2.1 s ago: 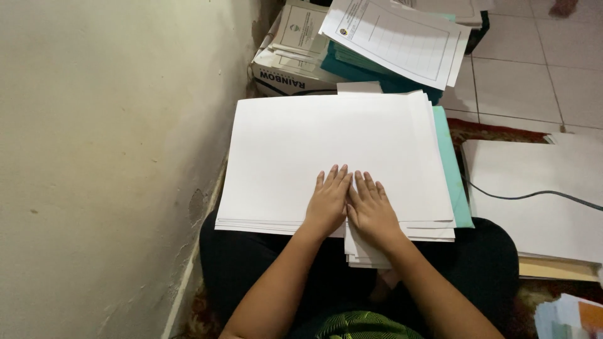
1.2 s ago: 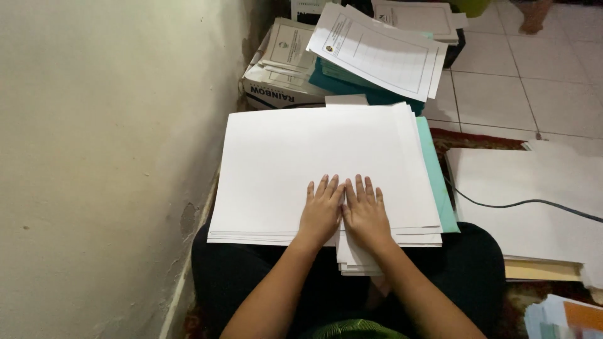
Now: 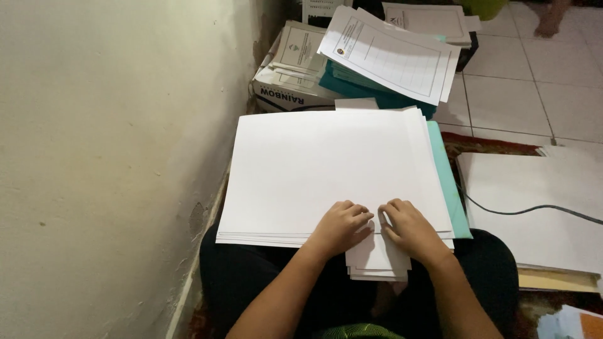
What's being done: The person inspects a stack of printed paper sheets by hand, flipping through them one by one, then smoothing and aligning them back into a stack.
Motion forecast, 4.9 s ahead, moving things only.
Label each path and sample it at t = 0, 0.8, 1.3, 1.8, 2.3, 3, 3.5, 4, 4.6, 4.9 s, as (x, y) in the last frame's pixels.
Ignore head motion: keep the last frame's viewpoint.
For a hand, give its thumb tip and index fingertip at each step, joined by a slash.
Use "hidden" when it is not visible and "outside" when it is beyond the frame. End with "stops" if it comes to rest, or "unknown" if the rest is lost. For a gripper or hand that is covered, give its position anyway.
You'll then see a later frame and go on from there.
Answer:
white paper folder with printed cover: (332, 169) (332, 174) (331, 168) (316, 168) (309, 174) (294, 176) stops
left hand: (369, 229)/(370, 218) (368, 244)/(370, 226) (372, 225)/(376, 224) (368, 245)/(381, 226) (343, 237)/(355, 222) (353, 250)/(375, 230) (356, 244)/(372, 224) stops
right hand: (385, 228)/(378, 212) (378, 241)/(374, 223) (382, 226)/(374, 222) (356, 232)/(349, 218) (422, 218)/(422, 197) (374, 214)/(384, 192) (375, 208)/(384, 187) (376, 166)/(386, 149) (377, 151)/(387, 135) (375, 180)/(385, 161)

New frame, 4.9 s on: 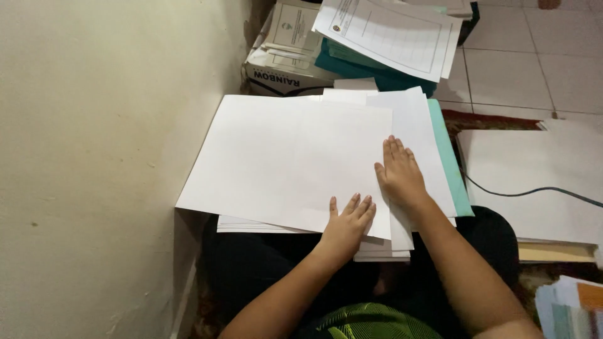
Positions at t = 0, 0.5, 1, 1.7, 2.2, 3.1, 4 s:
white paper folder with printed cover: (294, 162) (292, 163) (292, 163) (357, 186) (360, 174) stops
left hand: (356, 229)/(375, 207) (356, 229)/(375, 207) (355, 230)/(375, 207) (292, 217)/(299, 206) (299, 160)/(279, 137) (335, 163)/(325, 144) (346, 165)/(327, 144)
right hand: (376, 163)/(386, 144) (376, 136)/(387, 118) (376, 153)/(386, 137) (454, 150)/(448, 141) (422, 167)/(438, 157) (337, 161)/(344, 143) (364, 149)/(388, 131)

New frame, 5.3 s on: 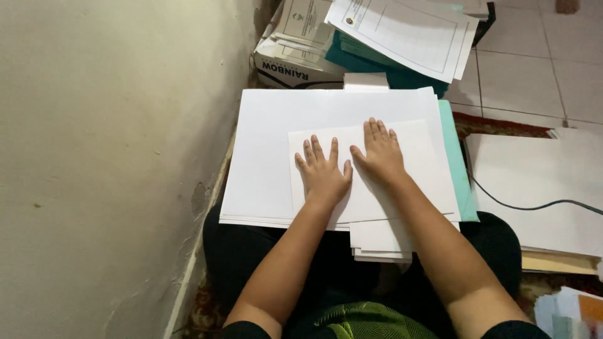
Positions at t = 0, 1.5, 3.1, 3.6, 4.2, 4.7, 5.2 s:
left hand: (347, 163)/(334, 141) (329, 192)/(308, 171) (319, 146)/(307, 130) (322, 148)/(311, 132) (322, 147)/(313, 131) (319, 146)/(313, 128) (326, 146)/(308, 129)
right hand: (350, 146)/(367, 125) (412, 195)/(436, 176) unknown

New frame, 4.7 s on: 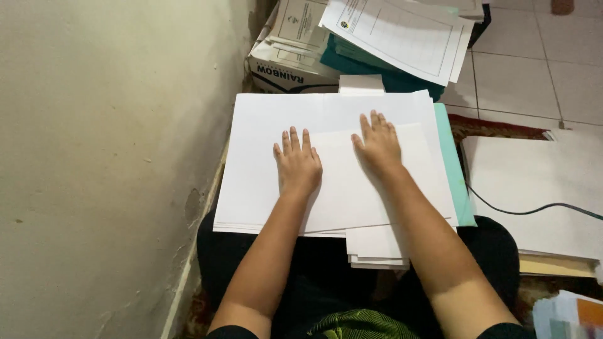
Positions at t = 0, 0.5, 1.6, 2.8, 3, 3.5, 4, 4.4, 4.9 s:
white paper folder with printed cover: (366, 179) (365, 179) (364, 178) (349, 171) (335, 156) (308, 114) (361, 157) (368, 155) (404, 94)
left hand: (312, 150)/(305, 132) (318, 151)/(301, 133) (313, 152)/(300, 135) (358, 217)/(368, 183) (345, 189)/(352, 165) (314, 182)/(315, 172) (354, 189)/(351, 192) (335, 175)/(336, 183) (362, 180)/(361, 160)
right hand: (351, 136)/(362, 119) (400, 168)/(423, 152) (394, 158)/(416, 142) (435, 165)/(426, 150) (429, 170)/(400, 163) (393, 191)/(379, 185) (394, 187)/(379, 196) (395, 196)/(398, 193) (423, 151)/(427, 149)

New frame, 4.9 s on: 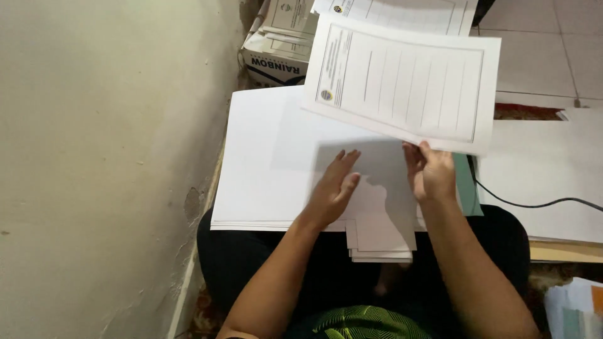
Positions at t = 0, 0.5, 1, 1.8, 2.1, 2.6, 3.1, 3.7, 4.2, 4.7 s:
white paper folder with printed cover: (400, 83) (396, 9) stops
glossy white folder sheet with flaps: (316, 155) (316, 155) (316, 155) (316, 155) (316, 155) (334, 155) stops
left hand: (357, 177)/(358, 156) (369, 195)/(366, 168) (370, 195)/(367, 168) (375, 220)/(380, 199) (384, 230)/(384, 193) (380, 261)/(390, 202) (372, 210)/(366, 206) (368, 202)/(360, 201) (365, 198)/(361, 183) (351, 197)/(362, 179)
right hand: (423, 142)/(428, 139) (410, 34)/(407, 34) (399, 145)/(392, 139) (419, 174)/(427, 161) (420, 173)/(427, 161) (420, 173)/(426, 161) (421, 171)/(426, 162) (390, 195)/(385, 187) (379, 192)/(385, 173) (379, 188)/(393, 164)

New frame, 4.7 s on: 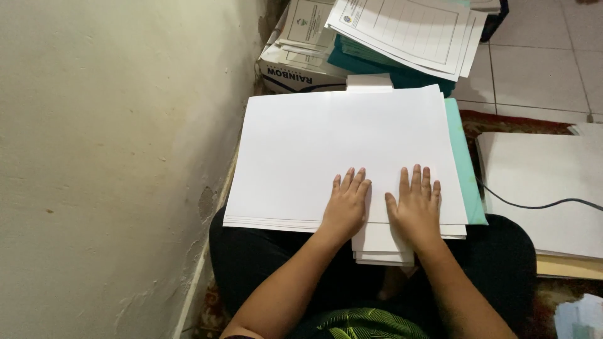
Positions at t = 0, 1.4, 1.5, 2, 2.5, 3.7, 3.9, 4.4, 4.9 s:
glossy white folder sheet with flaps: (343, 158) (343, 158) (343, 158) (344, 153) (329, 156) (294, 151) (298, 159) stops
left hand: (359, 201)/(370, 183) (385, 226)/(385, 199) (384, 222)/(385, 204) (377, 205)/(369, 212) (382, 205)/(386, 215) (371, 221)/(385, 207) (378, 225)/(389, 211) (370, 225)/(380, 203) (371, 223)/(384, 207)
right hand: (386, 194)/(401, 171) (413, 187)/(434, 170) (429, 184)/(447, 171) (485, 184)/(459, 178) (437, 211)/(422, 169) (380, 188)/(385, 165) (381, 189)/(388, 167) (382, 191)/(390, 168) (378, 154)/(388, 135)

